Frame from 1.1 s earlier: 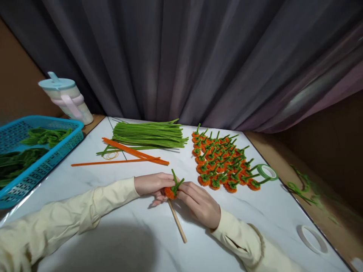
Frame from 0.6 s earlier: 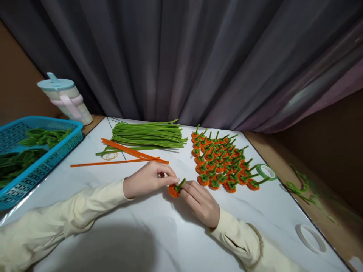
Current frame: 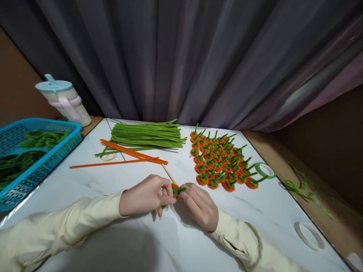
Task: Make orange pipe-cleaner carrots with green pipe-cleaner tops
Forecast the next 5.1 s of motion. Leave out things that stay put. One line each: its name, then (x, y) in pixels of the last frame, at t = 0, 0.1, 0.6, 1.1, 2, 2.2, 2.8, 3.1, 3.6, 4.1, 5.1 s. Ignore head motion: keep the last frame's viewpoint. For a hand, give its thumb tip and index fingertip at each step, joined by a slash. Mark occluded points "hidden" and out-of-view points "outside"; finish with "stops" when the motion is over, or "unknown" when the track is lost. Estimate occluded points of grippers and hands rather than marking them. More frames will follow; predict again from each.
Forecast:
left hand: (181, 200)/(169, 201) (184, 201)/(170, 200) (181, 190)/(170, 200) (177, 185)/(182, 185) (174, 191)/(180, 190) (174, 193)/(181, 193) (175, 188)/(182, 186) (175, 181)/(183, 179) (177, 182)/(184, 179) (176, 186)/(183, 181) (180, 190)/(175, 183)
right hand: (185, 199)/(177, 196) (185, 197)/(178, 194) (185, 195)/(178, 193) (187, 185)/(182, 184) (184, 191)/(177, 193) (184, 193)/(178, 198) (182, 197)/(176, 200) (184, 187)/(178, 182) (184, 187)/(176, 179) (184, 190)/(177, 185) (186, 187)/(183, 195)

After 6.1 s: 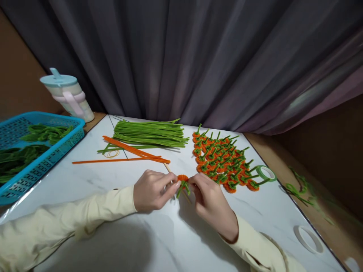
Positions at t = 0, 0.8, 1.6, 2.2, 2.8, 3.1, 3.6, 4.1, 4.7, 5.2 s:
orange pipe-cleaner carrot with green top: (183, 183) (181, 187) (178, 188) (180, 190) (179, 180) (180, 179) (180, 178) (178, 183) stops
left hand: (178, 186)/(178, 187) (180, 192)/(179, 194) (173, 184)/(175, 189) (177, 182)/(177, 189) (180, 175)/(183, 172) (181, 174)/(182, 172) (183, 175)/(183, 171) (183, 177)/(181, 175) (183, 177)/(182, 178) (181, 178)/(178, 178)
right hand: (196, 190)/(190, 194) (187, 189)/(186, 196) (184, 186)/(178, 185) (187, 186)/(181, 189) (190, 180)/(184, 175) (188, 182)/(186, 180) (188, 182)/(183, 177) (186, 185)/(181, 184) (184, 187)/(181, 188) (186, 189)/(180, 187)

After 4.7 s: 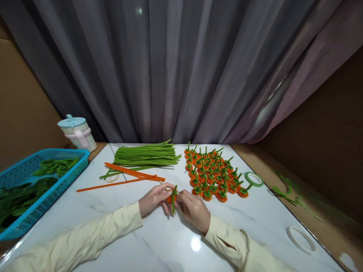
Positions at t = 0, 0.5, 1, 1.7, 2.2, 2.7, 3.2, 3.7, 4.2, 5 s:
orange pipe-cleaner carrot with green top: (172, 199) (170, 199) (171, 200) (169, 185) (161, 177) (162, 187) (168, 199) (172, 203) (177, 205) (175, 204)
wooden stick: hidden hidden hidden (177, 205) (166, 190) (184, 231) (194, 228) (195, 229) (198, 226) (198, 230)
left hand: (175, 191)/(175, 192) (173, 191)/(172, 192) (173, 191)/(173, 194) (168, 183)/(172, 179) (158, 174)/(164, 171) (160, 192)/(161, 183) (173, 206)/(169, 199) (175, 209)/(182, 192) (175, 200)/(182, 201) (177, 200)/(178, 199)
right hand: (178, 201)/(176, 202) (180, 202)/(175, 201) (180, 203)/(175, 202) (181, 196)/(182, 202) (168, 193)/(164, 186) (183, 203)/(179, 200) (183, 205)/(178, 206) (182, 208)/(177, 204) (186, 206)/(183, 205) (185, 207)/(178, 198)

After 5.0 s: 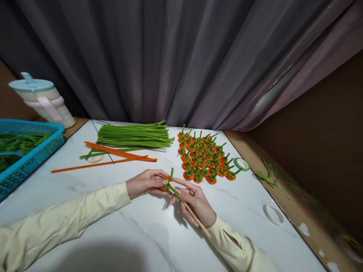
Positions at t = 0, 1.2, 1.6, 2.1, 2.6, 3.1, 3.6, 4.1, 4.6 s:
orange pipe-cleaner carrot with green top: (167, 186) (167, 188) (166, 186) (166, 187) (163, 179) (163, 201) (163, 209) (165, 209) (166, 209)
wooden stick: (189, 210) (176, 200) (181, 202) (180, 204) (189, 206) (177, 210) stops
left hand: (169, 182)/(170, 181) (171, 182)/(171, 181) (170, 178)/(169, 179) (170, 192)/(171, 184) (164, 173)/(171, 176) (169, 190)/(168, 204) (173, 203)/(168, 212) (168, 198)/(171, 200) (166, 201)/(163, 211)
right hand: (177, 189)/(170, 180) (169, 194)/(165, 185) (176, 197)/(166, 183) (175, 198)/(164, 185) (181, 183)/(179, 176) (176, 202)/(166, 200) (170, 207)/(169, 210) (170, 205)/(170, 211) (176, 206)/(170, 212)

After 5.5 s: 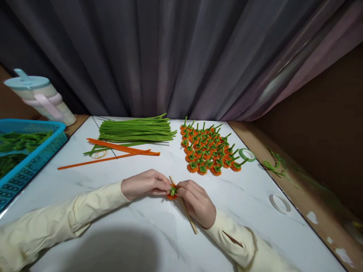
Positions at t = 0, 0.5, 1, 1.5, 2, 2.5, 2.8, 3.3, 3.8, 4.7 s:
orange pipe-cleaner carrot with green top: (172, 193) (173, 199) (175, 197) (176, 187) (173, 203) (173, 204) (173, 191) (171, 180) (169, 182) (170, 187)
left hand: (174, 189)/(173, 191) (169, 191)/(175, 190) (169, 191)/(173, 188) (177, 191)/(172, 196) (176, 184)/(167, 200) (184, 195)/(173, 204) (175, 185)/(168, 198) (168, 182)/(168, 188) (169, 177)/(165, 183) (173, 181)/(166, 188)
right hand: (182, 194)/(174, 195) (182, 201)/(174, 200) (182, 196)/(176, 194) (181, 190)/(178, 192) (180, 206)/(177, 203) (180, 207)/(175, 201) (177, 196)/(175, 197) (174, 180)/(178, 184) (181, 179)/(174, 176) (179, 190)/(171, 181)

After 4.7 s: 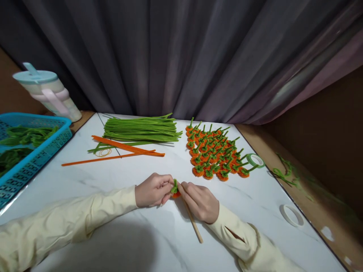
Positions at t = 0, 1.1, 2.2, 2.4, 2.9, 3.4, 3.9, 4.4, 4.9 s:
orange pipe-cleaner carrot with green top: (175, 191) (175, 184) (177, 190) (179, 186) (179, 188) (178, 180) (178, 183) (178, 184) (179, 187)
left hand: (178, 185)/(171, 192) (171, 186)/(173, 187) (172, 196)/(173, 198) (174, 185)/(175, 188) (179, 181)/(182, 178) (179, 183)/(180, 178) (179, 183)/(180, 179) (179, 183)/(183, 178) (179, 185)/(183, 181)
right hand: (184, 195)/(176, 185) (181, 182)/(179, 187) (179, 186)/(181, 194) (181, 181)/(183, 188) (184, 179)/(183, 180) (182, 185)/(183, 185) (186, 181)/(183, 183) (184, 178)/(183, 184) (182, 178)/(186, 183)

